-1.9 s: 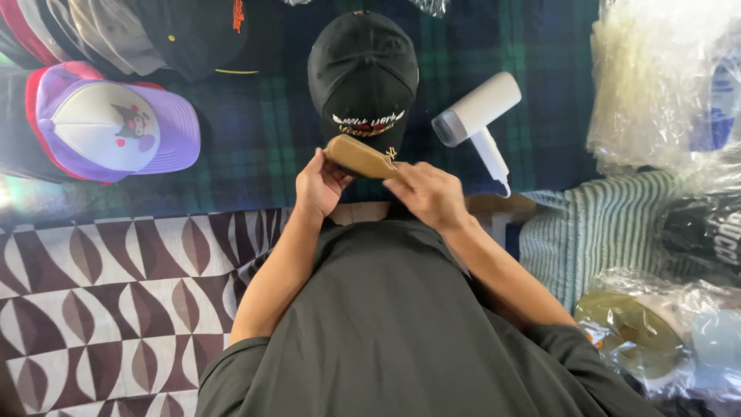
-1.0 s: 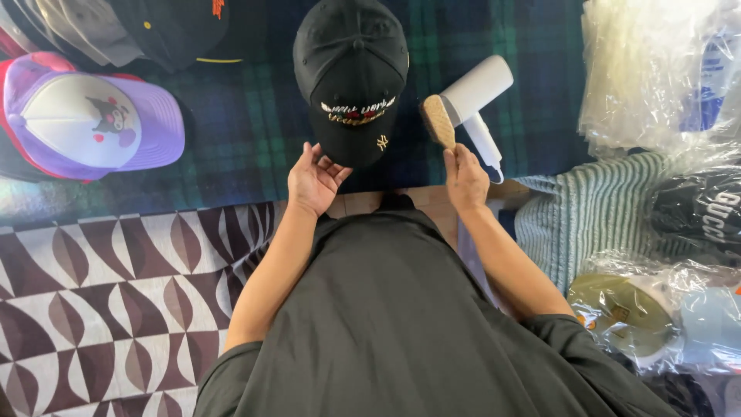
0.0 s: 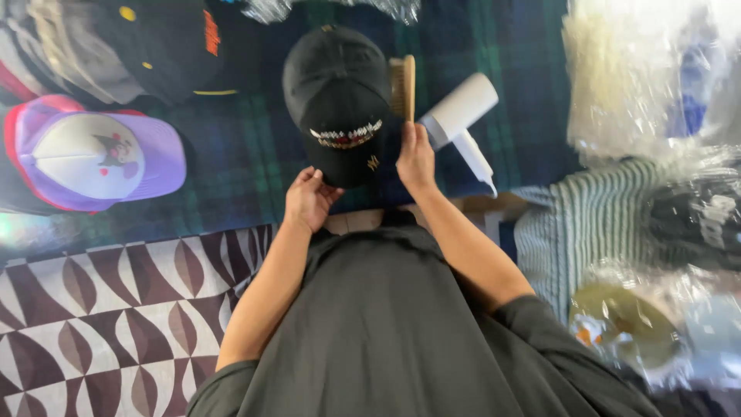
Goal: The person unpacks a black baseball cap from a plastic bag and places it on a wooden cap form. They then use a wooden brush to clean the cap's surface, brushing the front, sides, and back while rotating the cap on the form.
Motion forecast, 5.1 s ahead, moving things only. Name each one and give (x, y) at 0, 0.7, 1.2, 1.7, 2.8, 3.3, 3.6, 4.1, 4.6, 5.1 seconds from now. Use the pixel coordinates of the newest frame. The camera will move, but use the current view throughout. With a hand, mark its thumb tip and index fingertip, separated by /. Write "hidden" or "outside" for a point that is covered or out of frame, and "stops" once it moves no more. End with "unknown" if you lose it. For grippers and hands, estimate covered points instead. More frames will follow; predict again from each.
wooden brush: (406, 95) (399, 39) (351, 95) (335, 67) (282, 126) (284, 118) (282, 67) (275, 96) (294, 150) (310, 166)
left hand: (319, 169)/(319, 168) (322, 171)/(322, 169) (329, 162)/(321, 141) (320, 94)/(316, 57) (280, 135)/(273, 123) (286, 139)/(273, 121) (274, 94)/(270, 74) (276, 120)/(262, 98) (299, 162)/(282, 142) (320, 188)/(298, 174)
right hand: (402, 135)/(402, 137) (418, 75)/(438, 82) (372, 135)/(384, 119) (357, 180)/(354, 164) (383, 131)/(385, 126) (364, 239)/(354, 230) (309, 328)/(365, 317) (319, 353)/(349, 347) outside/(335, 405) (348, 226)/(353, 227)

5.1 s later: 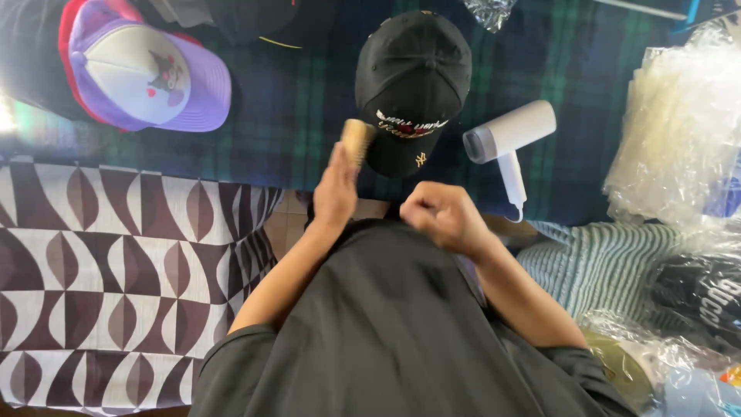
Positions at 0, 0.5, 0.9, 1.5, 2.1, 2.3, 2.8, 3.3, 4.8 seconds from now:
wooden brush: (353, 146) (351, 151) (401, 176) (476, 159) (385, 179) (461, 158) (420, 169) (462, 154) (468, 116)
left hand: (358, 171)/(340, 150) (337, 159)/(340, 156) (319, 148)/(361, 150) (349, 146)/(362, 153) (358, 147)/(360, 154) stops
right hand: (402, 219)/(404, 221) (370, 178)/(372, 160) (418, 196)/(417, 176) (466, 184)/(476, 181) (407, 195)/(416, 185) (451, 183)/(460, 176) (434, 186)/(438, 179) (454, 179)/(456, 179) (467, 154)/(473, 149)

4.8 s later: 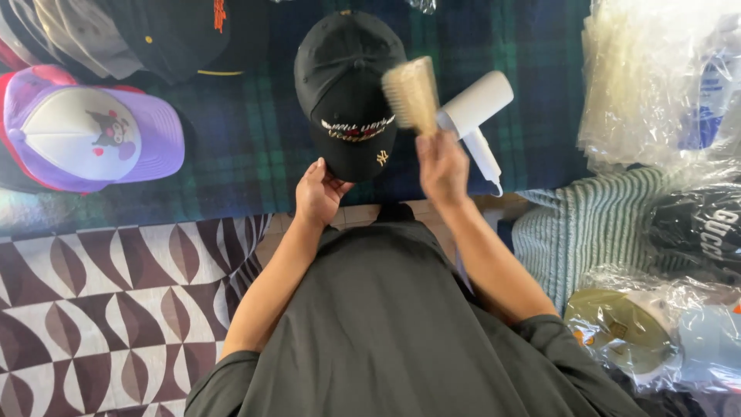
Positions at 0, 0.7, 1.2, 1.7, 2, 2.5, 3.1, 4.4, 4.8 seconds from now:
wooden brush: (417, 102) (419, 131) (415, 90) (412, 94) (421, 114) (412, 46) (446, 37) (446, 46) (440, 43)
right hand: (424, 139)/(430, 134) (418, 157)/(408, 167) (419, 112)/(406, 126) (424, 108)/(415, 113) (429, 145)/(434, 121) (426, 87)/(426, 69) (456, 55)/(446, 37) (478, 59)/(471, 67) (463, 64)/(458, 60)

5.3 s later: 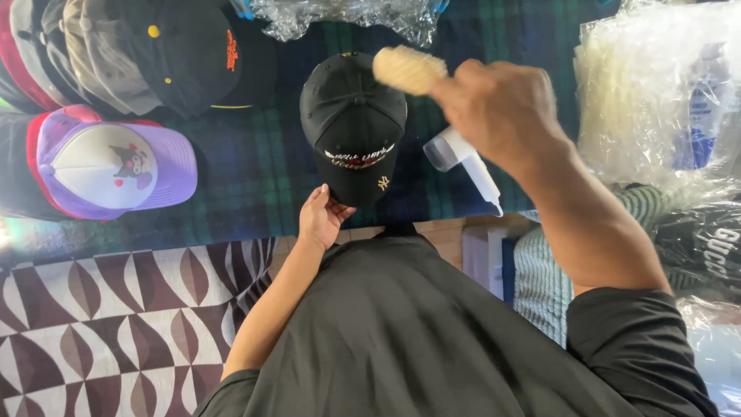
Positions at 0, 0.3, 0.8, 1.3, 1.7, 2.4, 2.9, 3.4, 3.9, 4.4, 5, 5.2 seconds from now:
wooden brush: (416, 73) (407, 74) (454, 64) (406, 80) (423, 81) (430, 80) (400, 97) (427, 78) (423, 88) (441, 71) (442, 57) (450, 70)
right hand: (453, 92)/(453, 93) (444, 98)/(434, 79) (460, 92)/(452, 82) (440, 107)/(433, 90) (441, 123)/(440, 102) (452, 110)/(442, 100) (445, 112)/(437, 97) (443, 109)/(439, 93) (444, 122)/(442, 105) (466, 107)/(448, 95) (467, 96)/(458, 82) (468, 103)/(450, 90)

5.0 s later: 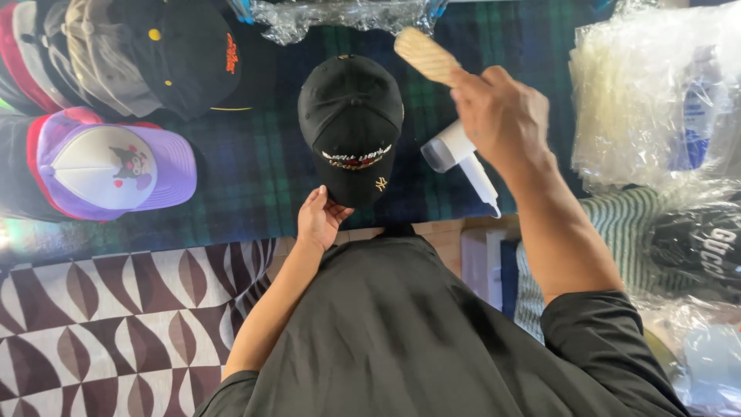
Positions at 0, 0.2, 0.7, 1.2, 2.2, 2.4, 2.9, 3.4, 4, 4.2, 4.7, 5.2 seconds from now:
wooden brush: (433, 61) (443, 72) (422, 82) (441, 61) (456, 57) (455, 99) (470, 114) (434, 168) (263, 237) (234, 224) (174, 266) (281, 232)
left hand: (323, 188)/(330, 194) (321, 187)/(326, 192) (322, 188)/(328, 193) (320, 188)/(327, 191) (323, 187)/(329, 191) (324, 186)/(330, 191) (324, 187)/(329, 190) (322, 197)/(328, 200) (356, 154)/(356, 158) (326, 154)/(325, 163) (315, 198)/(315, 204) (327, 213)/(318, 211)
right hand: (458, 99)/(449, 85) (459, 106)/(441, 93) (453, 107)/(439, 97) (460, 104)/(454, 93) (438, 115)/(437, 103) (433, 122)/(430, 119) (431, 162)/(429, 151) (427, 179)/(430, 172) (378, 213)/(383, 192) (397, 201)/(399, 189) (391, 188)/(397, 177) (390, 184)/(391, 172)

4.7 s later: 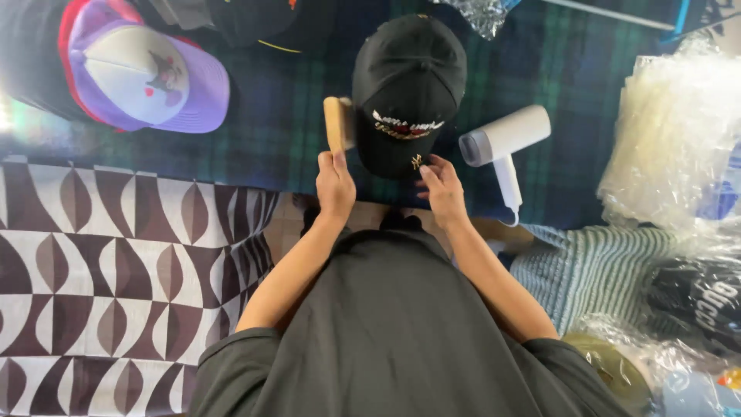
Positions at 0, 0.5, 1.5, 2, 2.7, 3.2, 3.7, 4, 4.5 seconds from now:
black embroidered baseball cap: (406, 94) (409, 94) (408, 97) (408, 97) (408, 97) (412, 97) (458, 128) (442, 179) (410, 116)
wooden brush: (337, 131) (377, 158) (507, 142) (523, 51) (348, 94) (396, 40) (396, 40) (396, 40) hidden
left hand: (350, 160)/(347, 168) (354, 181)/(344, 177) (339, 154)/(361, 158) (370, 174)/(372, 173) (316, 145)/(295, 128) (361, 137)/(361, 125) (379, 113)/(396, 98) (455, 141)/(449, 139) (379, 67)/(376, 51)
right hand: (427, 170)/(433, 161) (426, 166)/(428, 155) (483, 183)/(489, 181) (486, 120)/(491, 120) (442, 152)/(451, 140) (434, 150)/(445, 131) (548, 148)/(560, 129) (445, 168)/(450, 140) (463, 99)/(467, 87)

